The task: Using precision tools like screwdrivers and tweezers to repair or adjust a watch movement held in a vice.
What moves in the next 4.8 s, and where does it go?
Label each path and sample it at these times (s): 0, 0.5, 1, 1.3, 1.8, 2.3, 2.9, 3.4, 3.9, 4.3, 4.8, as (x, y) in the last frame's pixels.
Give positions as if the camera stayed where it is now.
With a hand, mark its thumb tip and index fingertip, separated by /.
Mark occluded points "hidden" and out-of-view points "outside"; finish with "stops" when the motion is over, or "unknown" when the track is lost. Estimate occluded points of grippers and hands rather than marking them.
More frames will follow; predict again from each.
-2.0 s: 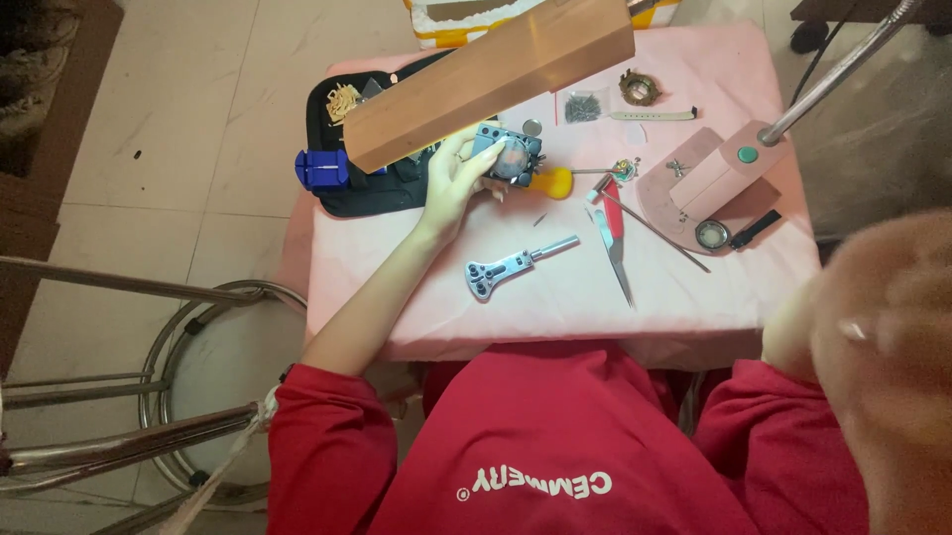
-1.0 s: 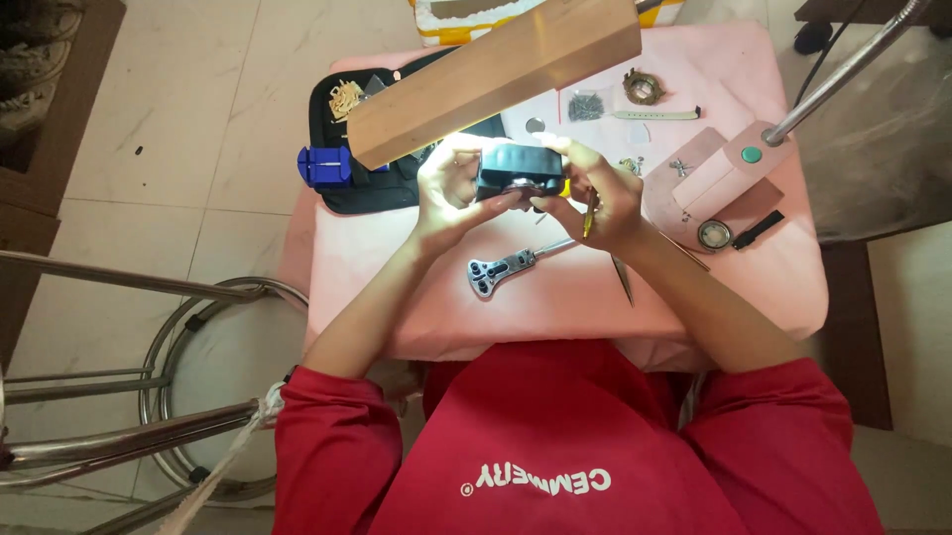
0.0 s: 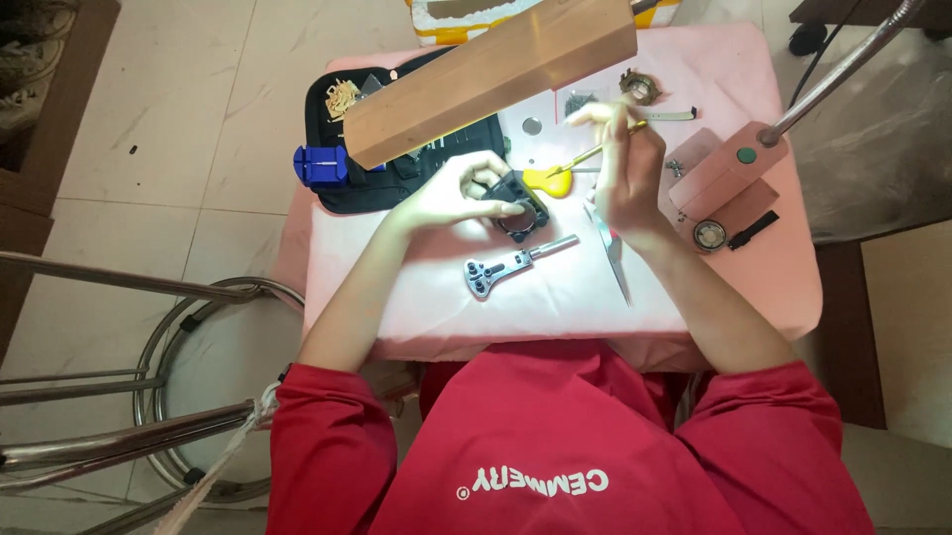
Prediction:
black watch vice with silver watch case: (515, 205) (510, 206) (510, 206) (510, 206) (509, 206) (509, 207) (505, 204) (490, 222) (485, 228) (491, 227) (496, 227)
thin gold pin tool: (595, 150) (565, 181) (560, 193) (557, 196) (557, 196) (556, 196) (545, 205) (535, 195) (527, 186) (537, 191) (537, 189)
left hand: (513, 209)/(508, 179) (497, 215)/(501, 186) (497, 220)/(502, 189) (497, 220)/(500, 189) (497, 221)/(501, 190) (497, 221)/(501, 190) (494, 219)/(493, 189) (486, 224)/(461, 218) (473, 236)/(450, 224) (476, 236)/(459, 228) (475, 237)/(464, 225)
right hand: (617, 117)/(574, 127) (547, 162)/(560, 202) (546, 177)/(561, 213) (543, 182)/(555, 210) (542, 186)/(551, 206) (536, 188)/(545, 204) (524, 209)/(530, 203) (525, 183)/(536, 219) (510, 175)/(524, 218) (515, 181)/(528, 224) (523, 177)/(537, 218)

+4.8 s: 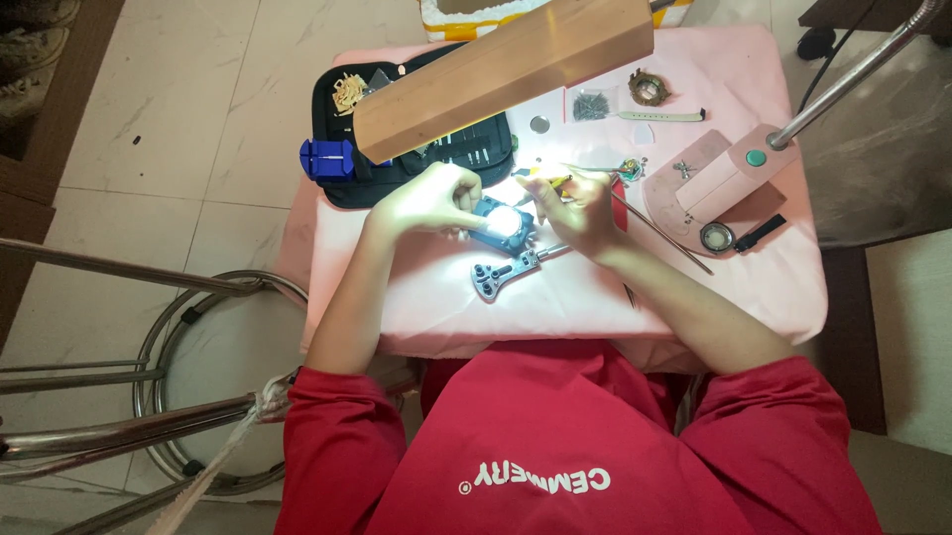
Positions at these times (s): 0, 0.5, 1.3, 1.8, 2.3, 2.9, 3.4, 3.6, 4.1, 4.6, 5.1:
small metal hammer with white tip: (638, 217) (638, 217) (638, 217) (638, 217) (638, 217) (638, 217) (638, 217) (636, 216) (643, 213) (632, 229) (613, 224)
left hand: (480, 235)/(470, 223) (495, 225)/(492, 192) (512, 197)/(521, 157) (529, 197)/(545, 150) (541, 213)/(532, 206) stops
right hand: (531, 176)/(543, 217) (524, 180)/(548, 206) (521, 185)/(546, 206) (519, 190)/(541, 207) (520, 193)/(544, 208) (569, 131)/(569, 132) (632, 210)/(632, 194) (647, 240)/(655, 217) (673, 235)/(667, 229) (656, 256)/(640, 259) (648, 255)/(633, 257)

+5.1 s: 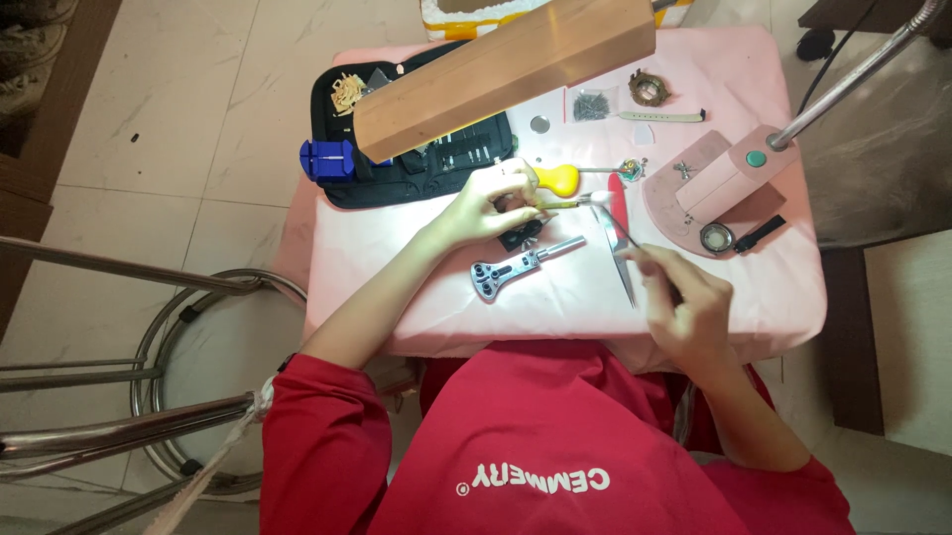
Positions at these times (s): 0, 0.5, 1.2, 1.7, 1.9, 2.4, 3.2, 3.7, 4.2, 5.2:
black watch vice with silver watch case: (518, 233) (518, 233) (518, 233) (518, 233) (518, 233) (518, 233) (508, 215) stops
thin gold pin tool: (550, 205) (551, 205) (551, 202) (548, 199) (550, 204) (552, 205) (566, 223) (568, 231) stops
small metal hammer with white tip: (616, 224) (613, 227) (643, 219) (572, 181) (568, 181) (564, 187) (560, 220) (558, 226) stops
left hand: (540, 213)/(532, 208) (540, 213)/(532, 208) (539, 212)/(531, 208) (543, 210)/(538, 202) (544, 213)/(541, 203) (524, 193)/(532, 170) (524, 245)/(532, 183) stops
right hand: (650, 255)/(634, 257) (645, 258)/(631, 261) (650, 245)/(642, 249) (568, 199)/(575, 195) (567, 199)/(573, 198) (570, 203)/(574, 205) (565, 227)/(575, 227) stops

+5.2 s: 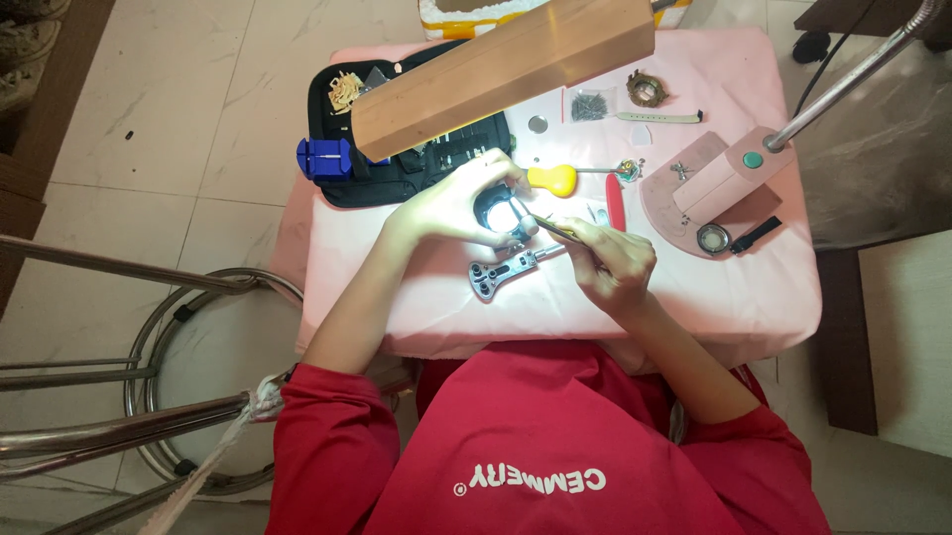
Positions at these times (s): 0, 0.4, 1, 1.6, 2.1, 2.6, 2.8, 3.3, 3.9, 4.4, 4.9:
black watch vice with silver watch case: (501, 214) (501, 214) (509, 235) (509, 235) (509, 235) (509, 235) (509, 235) (509, 235) (509, 235) (517, 227) (504, 220)
thin gold pin tool: (562, 230) (562, 230) (548, 217) (540, 212) (539, 211) (541, 211) (540, 211) (539, 209) (538, 210) (570, 220) (628, 198)
small metal hammer with white tip: (550, 224) (547, 223) (537, 205) (577, 202) (597, 233) (600, 236) (621, 247) (631, 244) (559, 175) (560, 197) (672, 173)
left hand: (518, 246)/(527, 185) (520, 246)/(528, 189) (540, 217)/(509, 218) (537, 217)/(536, 212) (538, 217)/(535, 211) (537, 217)/(534, 211) (537, 217)/(534, 211) (539, 217)/(535, 212) (542, 220)/(540, 213) (555, 232)/(547, 220) (517, 256)/(513, 192)
right hand: (563, 233)/(568, 231) (561, 231)/(566, 230) (556, 221)/(562, 224) (583, 221)/(579, 221) (617, 250)/(612, 252) (622, 257)/(620, 254) (621, 256)/(620, 252) (627, 254)/(628, 248) (561, 206)/(575, 191) (564, 209)/(571, 208) (642, 187)/(643, 187)

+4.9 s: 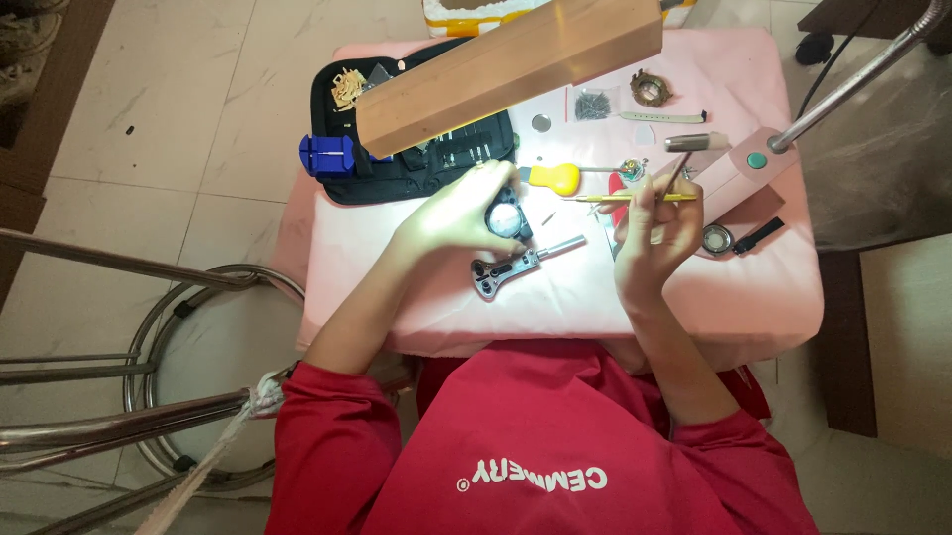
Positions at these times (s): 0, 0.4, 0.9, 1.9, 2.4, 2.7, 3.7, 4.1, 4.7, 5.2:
black watch vice with silver watch case: (507, 218) (506, 212) (504, 301) (500, 302) (504, 301) (510, 302) (526, 313) (529, 314) (524, 313) (515, 304)
thin gold pin tool: (632, 198) (637, 190) (652, 191) (645, 196) (660, 288) (657, 323) (651, 325) (652, 327) (654, 333) (641, 332)
small metal hammer with white tip: (677, 172) (688, 167) (708, 177) (696, 183) (758, 397) (755, 442) (759, 434) (757, 438) (746, 447) (712, 460)
left hand: (519, 254)/(516, 191) (524, 245)/(521, 182) (550, 323)/(502, 244) (544, 323)/(485, 247) (552, 311)/(492, 245) (553, 309)/(500, 259) (567, 324)/(520, 298) (570, 330)/(524, 302) (568, 327)/(520, 292) (564, 316)/(506, 263)
right hand: (646, 187)/(647, 186) (658, 183)/(653, 182) (674, 189)/(670, 187) (659, 190)/(656, 188) (707, 271)/(676, 280) (700, 325)/(675, 322) (662, 322)/(657, 318) (669, 328)/(661, 319) (675, 342)/(664, 323) (656, 340)/(651, 325)

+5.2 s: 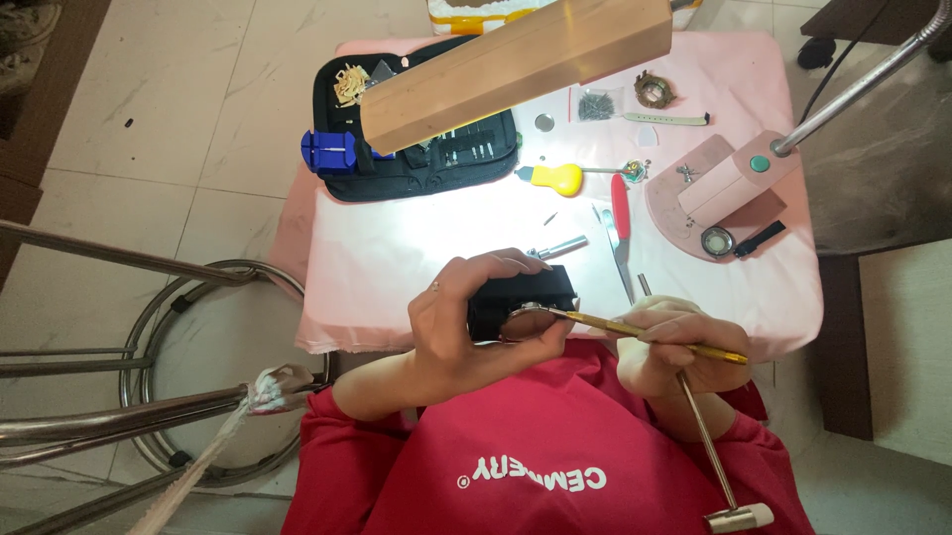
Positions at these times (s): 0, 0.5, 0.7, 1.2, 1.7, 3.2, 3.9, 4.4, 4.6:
black watch vice with silver watch case: (522, 303) (520, 300) (517, 299) (515, 284) (510, 268) (498, 224) (502, 224) (507, 216) (506, 210)
thin gold pin tool: (644, 333) (646, 337) (643, 340) (634, 328) (615, 301) (576, 247) (566, 222) (560, 202) (562, 197)
small metal hammer with white tip: (714, 461) (703, 464) (699, 467) (678, 453) (661, 426) (595, 339) (574, 296) (560, 252) (564, 246)
left hand: (569, 316)/(513, 261) (565, 312)/(511, 254) (564, 309)/(507, 250) (560, 295)/(507, 232) (556, 280)/(502, 216) (528, 223)/(473, 189) (532, 225)/(485, 192) (531, 221)/(491, 185) (530, 220)/(504, 178)
right hand: (660, 341)/(654, 326) (669, 355)/(653, 339) (662, 357)/(653, 341) (631, 338)/(626, 330) (616, 306)/(607, 297) (574, 245)/(580, 250) (565, 212)/(568, 225) (557, 190)/(558, 199) (560, 186)/(562, 193)

